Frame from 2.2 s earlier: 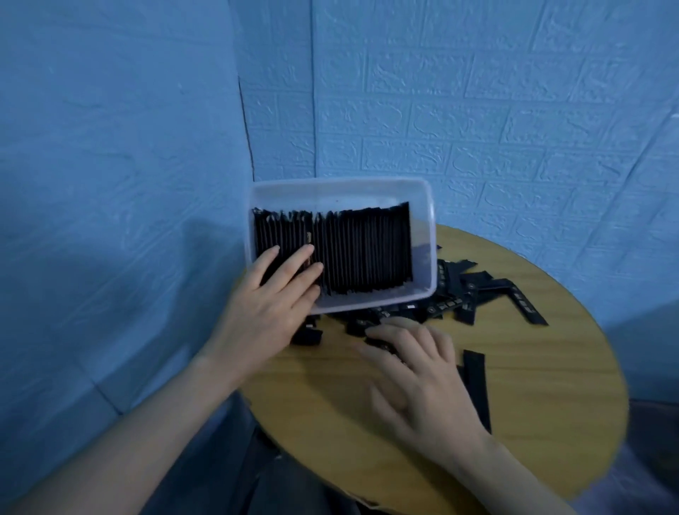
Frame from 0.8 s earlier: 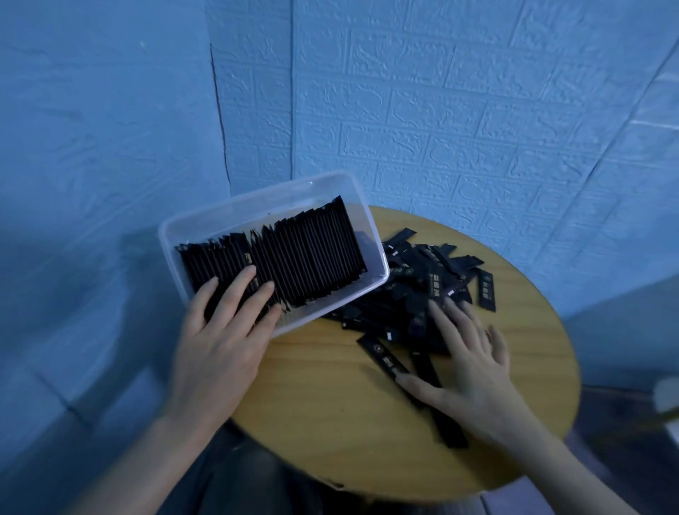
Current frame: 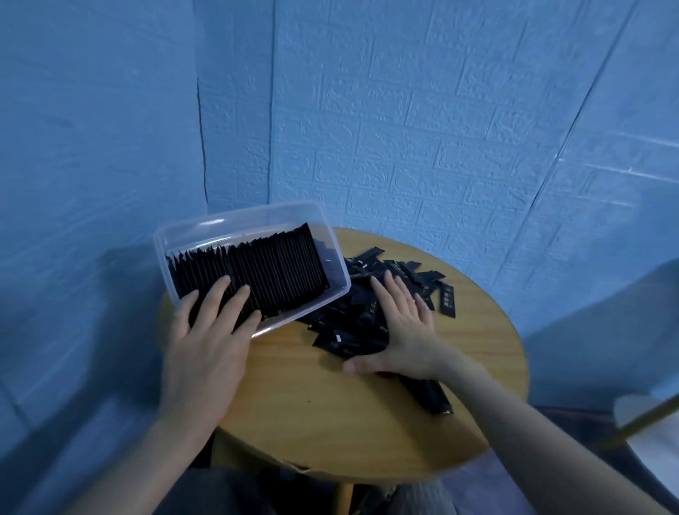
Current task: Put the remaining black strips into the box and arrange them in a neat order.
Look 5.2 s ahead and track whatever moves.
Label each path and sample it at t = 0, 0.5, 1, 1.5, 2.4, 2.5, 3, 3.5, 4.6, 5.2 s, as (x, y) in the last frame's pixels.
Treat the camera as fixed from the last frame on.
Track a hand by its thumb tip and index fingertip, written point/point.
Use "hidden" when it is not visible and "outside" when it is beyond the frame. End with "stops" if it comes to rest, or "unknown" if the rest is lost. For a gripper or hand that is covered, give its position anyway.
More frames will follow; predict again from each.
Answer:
clear plastic box: (253, 270) (250, 270) (249, 266) (257, 273) (305, 290) stops
bunch of black strips: (359, 324) (353, 319) (391, 315) (426, 294) (344, 256) (344, 257) (339, 264) (340, 271) (325, 276) (327, 280)
left hand: (228, 346)/(244, 317) (228, 346)/(243, 321) (229, 345)/(243, 321) (233, 345)/(249, 321) (273, 358)/(289, 337) (274, 359)/(289, 340) (278, 355)/(291, 342) (276, 356)/(290, 341) (274, 356)/(288, 340) (275, 348)/(288, 343)
right hand: (341, 371)/(370, 274) (347, 342)/(330, 289) (380, 330)/(361, 309) (422, 287)/(417, 268) (334, 282)/(344, 268) (324, 285)/(339, 271) (310, 279)/(369, 253) (313, 275)/(385, 235) (301, 294)/(337, 235) (311, 266)/(317, 245)

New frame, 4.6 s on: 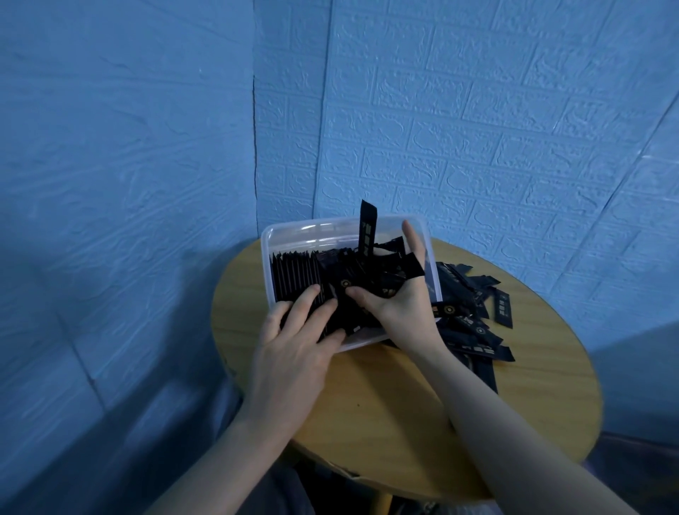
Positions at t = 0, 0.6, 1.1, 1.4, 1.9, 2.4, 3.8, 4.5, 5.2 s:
clear plastic box: (350, 285) (355, 285) (358, 286) (362, 289) stops
bunch of black strips: (377, 276) (381, 281) (361, 282) (368, 285) (378, 285) (390, 282) (399, 286) (401, 289) (397, 292)
left hand: (323, 355)/(337, 340) (325, 347)/(338, 343) (332, 346)/(341, 344) (330, 360)/(343, 348) (328, 361)/(347, 339) (325, 344)/(357, 312) (314, 362)/(351, 326) (315, 344)/(352, 303) (319, 340)/(358, 295)
right hand: (353, 294)/(392, 235) (365, 265)/(372, 244) (336, 297)/(350, 281) (348, 298)/(356, 291) (353, 291)/(357, 285) (363, 291)/(365, 284) (372, 288)/(371, 289) (379, 286)/(373, 292) (378, 282)/(372, 294)

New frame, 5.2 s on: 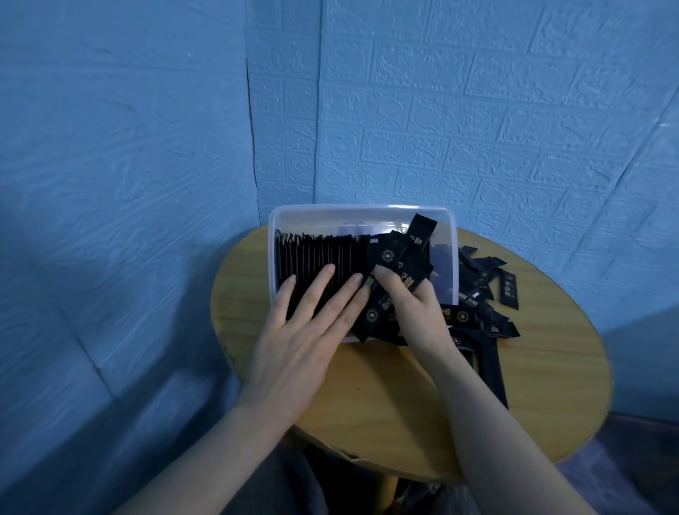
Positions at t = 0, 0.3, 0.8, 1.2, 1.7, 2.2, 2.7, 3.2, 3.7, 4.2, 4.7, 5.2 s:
bunch of black strips: (395, 274) (401, 269) (388, 272) (389, 273) (388, 274) (386, 274) (386, 275) (386, 273) (380, 275) (380, 274) (388, 274) (387, 277)
left hand: (317, 325)/(356, 278) (311, 324)/(355, 278) (314, 335)/(346, 299) (308, 333)/(346, 290) (308, 328)/(348, 290) (320, 326)/(352, 296) (321, 327)/(347, 298) (317, 328)/(349, 297) (317, 332)/(353, 299) (316, 333)/(351, 298) (318, 339)/(361, 308) (321, 334)/(359, 308)
right hand: (376, 265)/(369, 277) (387, 258)/(373, 265) (361, 278)/(366, 271) (365, 282)/(365, 270) (364, 283)/(365, 276) (364, 283)/(362, 273) (361, 283)/(361, 274) (363, 275)/(366, 270) (361, 285)/(362, 269) (369, 288)/(363, 270) (367, 276)/(369, 268) (365, 283)/(365, 273)

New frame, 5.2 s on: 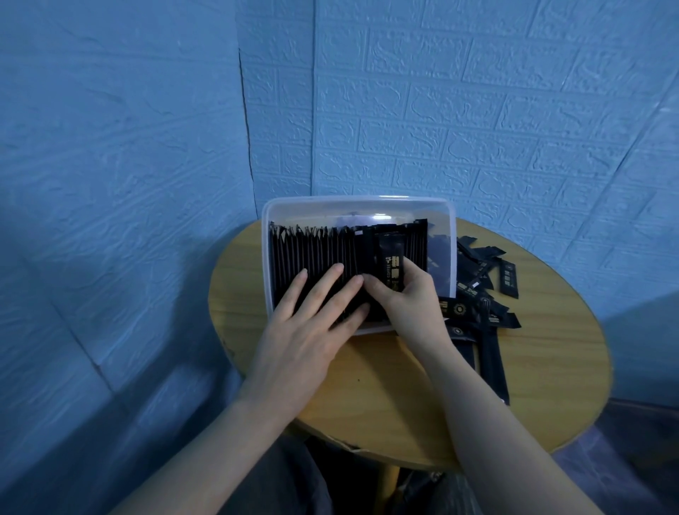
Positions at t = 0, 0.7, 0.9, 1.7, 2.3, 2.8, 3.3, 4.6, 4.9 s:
clear plastic box: (359, 265) (356, 265) (354, 265) (348, 266) stops
bunch of black strips: (386, 268) (389, 269) (389, 266) (365, 266) (358, 269) (355, 269) (353, 269) hidden hidden
single black strip with gold print: (455, 308) (455, 308) (455, 308) (455, 308) (455, 308) (455, 308) (455, 308) (367, 254) hidden
right hand: (364, 274)/(363, 264) (367, 272)/(359, 265) (366, 268)/(358, 266) (363, 271)/(362, 252) (368, 270)/(361, 254) (362, 276)/(353, 258) (369, 273)/(354, 255) (371, 257)/(374, 260) (374, 278)/(357, 264)

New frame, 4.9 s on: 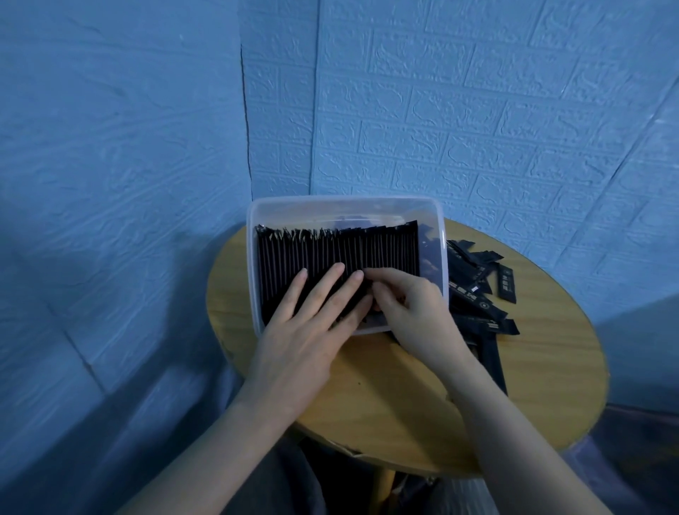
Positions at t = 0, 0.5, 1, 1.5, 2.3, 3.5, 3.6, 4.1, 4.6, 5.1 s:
clear plastic box: (347, 268) (347, 269) (341, 268) (331, 267) (327, 266) (314, 266) stops
thick bunch of black strips: hidden hidden (493, 326) (472, 340) (488, 351) (504, 252) (480, 246) (455, 286) (476, 277) (476, 305)
left hand: (322, 327)/(361, 290) (339, 329)/(362, 299) (332, 323)/(364, 289) (319, 318)/(358, 283) (309, 330)/(352, 287) (299, 336)/(343, 285) stops
right hand: (377, 281)/(359, 267) (383, 331)/(363, 282) (411, 318)/(402, 269) (440, 334)/(445, 312) (450, 350)/(496, 306) (495, 257)/(487, 229) (472, 243)/(465, 228) (412, 278)/(443, 241) (466, 278)/(462, 259) (460, 310)/(462, 277)

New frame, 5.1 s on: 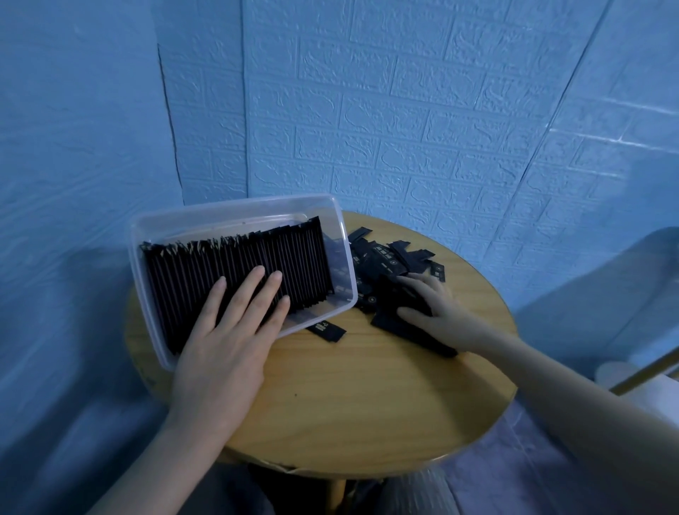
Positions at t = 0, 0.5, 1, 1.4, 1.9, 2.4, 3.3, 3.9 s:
thick bunch of black strips: (408, 303) (407, 300) (427, 288) (450, 272) (447, 272) (441, 276) (423, 300) (361, 259)
left hand: (235, 351)/(276, 295) (235, 352)/(279, 295) (234, 355)/(276, 296) (233, 354)/(275, 295) (233, 357)/(275, 297) (233, 356)/(275, 296) (232, 352)/(274, 296) (250, 348)/(283, 300)
right hand: (394, 308)/(396, 276) (392, 324)/(398, 270) (418, 305)/(414, 283) (430, 281)/(433, 262) (420, 283)/(437, 259) (405, 278)/(423, 260) (394, 303)/(406, 287) (332, 267)/(336, 258)

